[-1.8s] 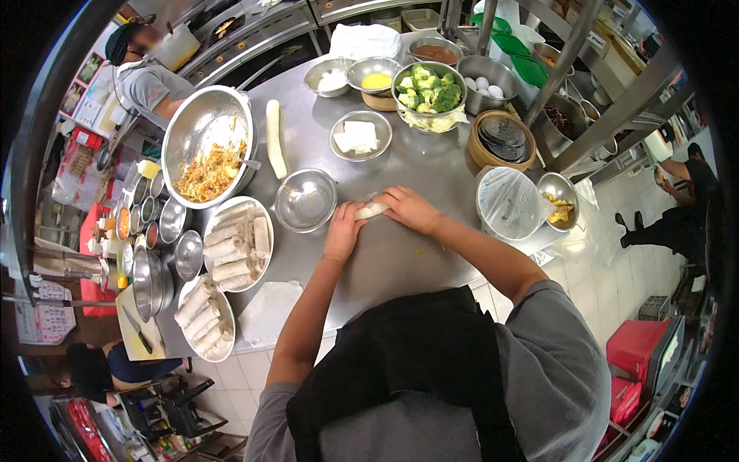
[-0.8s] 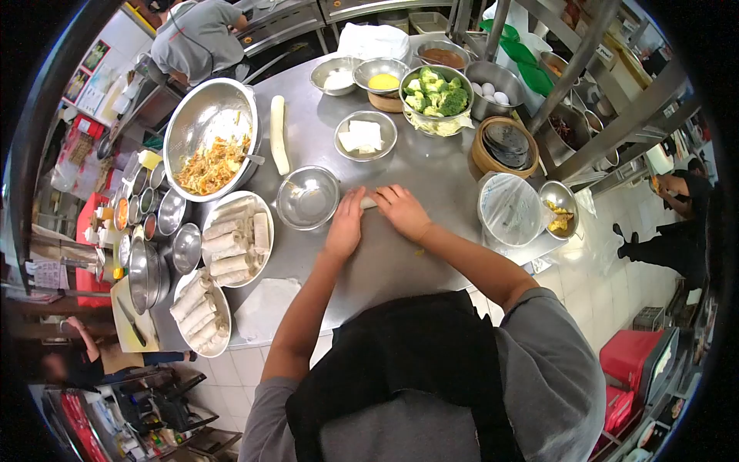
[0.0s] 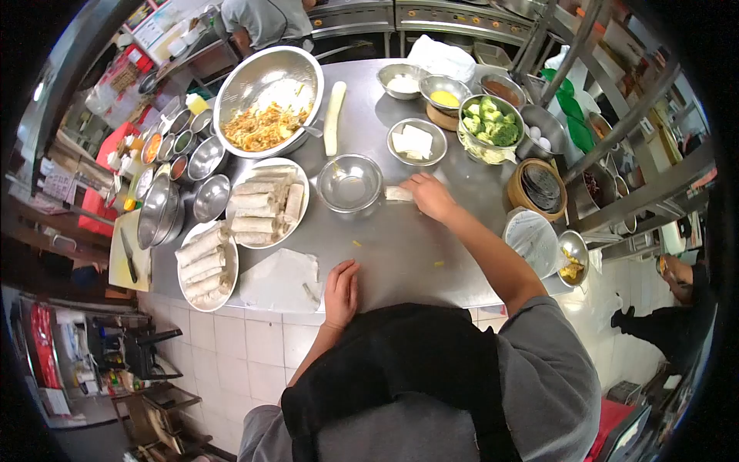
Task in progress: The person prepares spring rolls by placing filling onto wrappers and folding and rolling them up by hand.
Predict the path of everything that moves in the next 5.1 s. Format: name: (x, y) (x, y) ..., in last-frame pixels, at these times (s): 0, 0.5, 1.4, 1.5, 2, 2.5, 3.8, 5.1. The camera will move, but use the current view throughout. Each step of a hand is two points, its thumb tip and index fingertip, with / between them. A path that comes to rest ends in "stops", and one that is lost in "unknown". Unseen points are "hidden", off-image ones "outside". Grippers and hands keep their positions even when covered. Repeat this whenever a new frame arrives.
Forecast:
rolled spring roll: (402, 194) (400, 208) (290, 243) (275, 235) (250, 216) stops
thin wrapper with a green scrap: (281, 281) (281, 281) (281, 281) (281, 281) (281, 281) (277, 291) (406, 235) (412, 253)
left hand: (354, 277)/(356, 266) (343, 291)/(344, 280) (263, 252)/(266, 243) (248, 241)/(253, 234) (227, 214)/(231, 214) (263, 293)/(252, 278) (387, 281)/(391, 272) (373, 256)/(371, 255)
right hand: (414, 197)/(403, 187) (409, 221)/(404, 205) (299, 254)/(293, 235) (283, 245)/(279, 227) (256, 222)/(256, 210) (293, 288)/(289, 278) (449, 302)/(438, 292) (573, 290)/(576, 291)

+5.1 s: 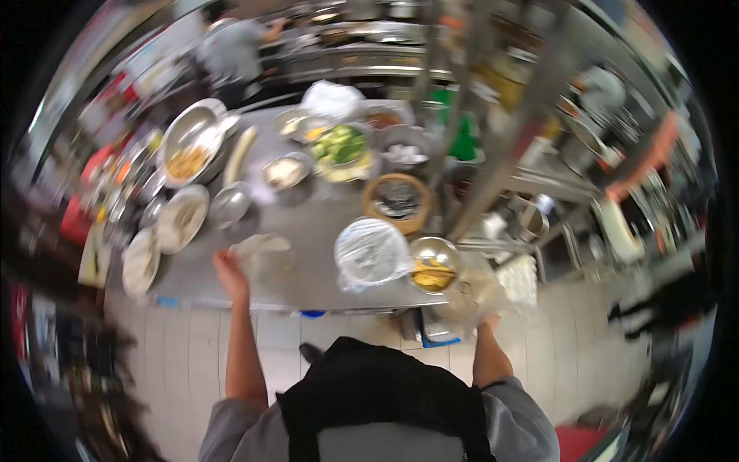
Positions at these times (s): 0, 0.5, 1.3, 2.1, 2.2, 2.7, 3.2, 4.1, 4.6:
thin wrapper with a green scrap: (261, 256) (202, 308) (204, 278) stops
round white spring roll wrapper: hidden hidden hidden (245, 256) (199, 242) (179, 274) (209, 280) (215, 277) (214, 271)
thin white spring roll wrapper: hidden hidden hidden (262, 256) (211, 241) (187, 275) (217, 282) (222, 280) (221, 276)
left hand: (225, 253)/(227, 254) (168, 292)/(165, 288) (230, 277)/(216, 258) (212, 277)/(226, 264) (188, 277)/(207, 263) (164, 272)/(191, 266) (199, 270)/(211, 268) (206, 268)/(215, 260) (197, 266)/(218, 260)
right hand: (484, 310)/(491, 311) (488, 311)/(493, 314) (504, 298)/(506, 293) (250, 244)/(255, 231) (199, 267)/(200, 252) (180, 284)/(181, 275) (201, 265)/(202, 269) (212, 259)/(210, 260) (205, 270)/(210, 252)

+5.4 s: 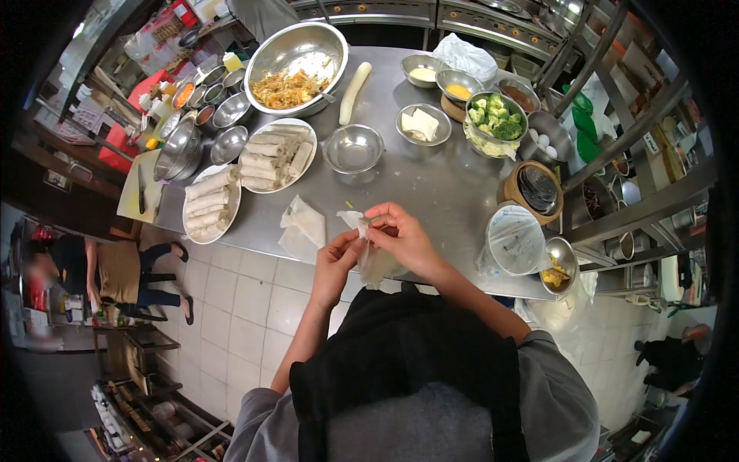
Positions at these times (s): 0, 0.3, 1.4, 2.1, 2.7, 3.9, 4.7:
round white spring roll wrapper: (371, 246) (368, 239) (449, 233) (399, 236) (400, 216) (393, 204) (406, 194)
thin white spring roll wrapper: (371, 254) (368, 258) (306, 225) (299, 226) stops
left hand: (361, 241)/(366, 232) (359, 237)/(358, 236) (285, 210)/(267, 199) (367, 235)/(358, 216) (366, 226)/(361, 208) (370, 229)/(356, 217) (374, 206)/(368, 197)
right hand: (369, 232)/(367, 217) (363, 235)/(363, 216) (435, 217)/(427, 206) (434, 218)/(442, 208) (438, 208)/(441, 196) (426, 210)/(431, 206) (440, 186)/(440, 180)

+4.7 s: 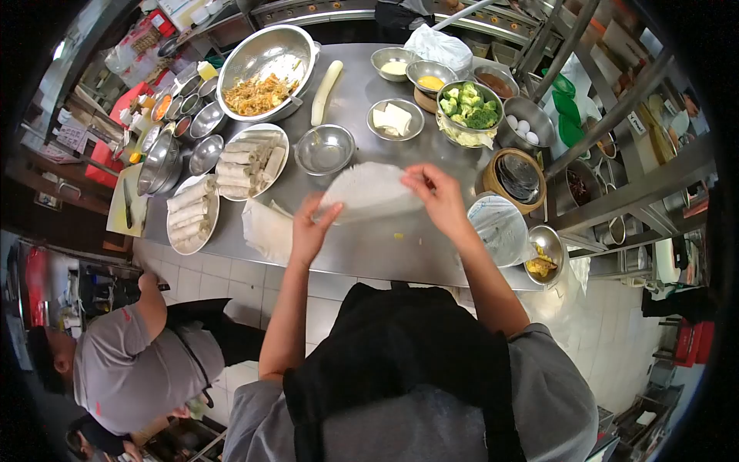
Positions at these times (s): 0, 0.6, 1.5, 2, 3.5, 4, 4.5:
round white spring roll wrapper: (369, 194) (379, 222) (378, 217) (373, 217) (375, 224) stops
metal spoon: (293, 99) (293, 99) (293, 99) (293, 99) (248, 76) (269, 87) (269, 91)
left hand: (341, 208)/(335, 199) (349, 253)/(354, 247) (366, 240)/(370, 220) (381, 239)/(380, 211) (211, 143)/(208, 131) (236, 119)/(227, 114) (235, 123)/(225, 113)
right hand: (405, 183)/(406, 176) (416, 254)/(404, 250) (401, 229)/(403, 227) (390, 196)/(391, 194) (258, 72)/(254, 73) (280, 86)/(278, 86) (278, 91)/(275, 93)

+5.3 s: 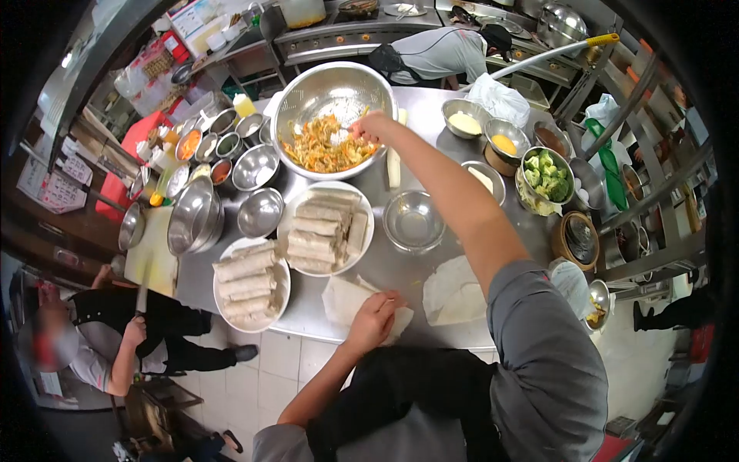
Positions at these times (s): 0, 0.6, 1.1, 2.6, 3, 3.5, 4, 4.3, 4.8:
metal spoon: (343, 135) (478, 239) (493, 290) (372, 151) (392, 162) stops
portion of shredded vegetable filling: hidden (463, 242) (478, 295) (474, 295) (478, 293) (475, 297) stops
left hand: (391, 311)/(401, 301) (450, 329)/(456, 315) (463, 311)/(472, 292) (464, 313)/(466, 304) (468, 316)/(470, 289) (472, 309)/(478, 285) (477, 307)/(478, 297) (468, 307)/(470, 296) (454, 316)/(462, 289)
right hand: (355, 132)/(348, 131) (506, 243)/(495, 241) (509, 294)/(502, 289) (378, 165)/(372, 155) (482, 263)/(475, 248) (476, 309)/(476, 290) (479, 308)/(479, 289) (485, 304)/(484, 293) (485, 310)/(488, 281)

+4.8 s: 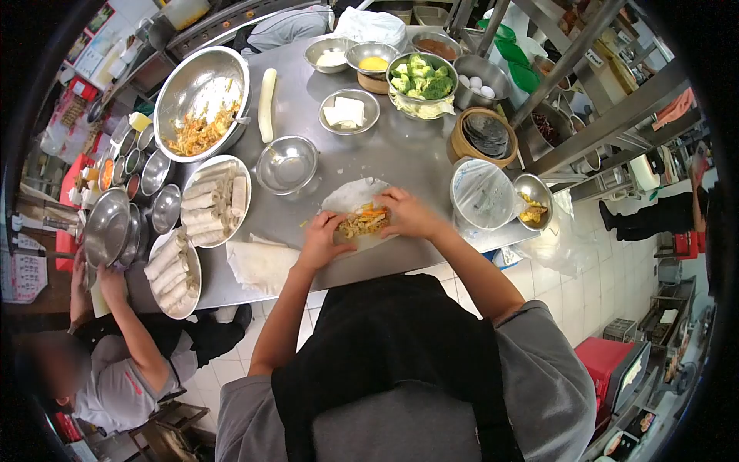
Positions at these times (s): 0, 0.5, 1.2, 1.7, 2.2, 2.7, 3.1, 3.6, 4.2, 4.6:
portion of shredded vegetable filling: (363, 222) (363, 222) (366, 220) (363, 225) (364, 224) (363, 222) (359, 226) (356, 228) (370, 218) (381, 218)
left hand: (349, 247)/(347, 217) (353, 239)/(349, 213) (353, 235)/(348, 216) (360, 239)/(357, 214) (357, 243)/(358, 218) (348, 239)/(342, 220) (329, 244)/(315, 243) (338, 234)/(321, 227) (361, 234)/(354, 215) (369, 236)/(365, 217)
right hand: (382, 233)/(375, 201) (373, 230)/(368, 208) (379, 236)/(370, 208) (372, 237)/(364, 216) (381, 234)/(369, 214) (390, 223)/(377, 208) (357, 242)/(347, 219) (356, 240)/(346, 225) (375, 227)/(351, 194) (406, 211)/(415, 196)

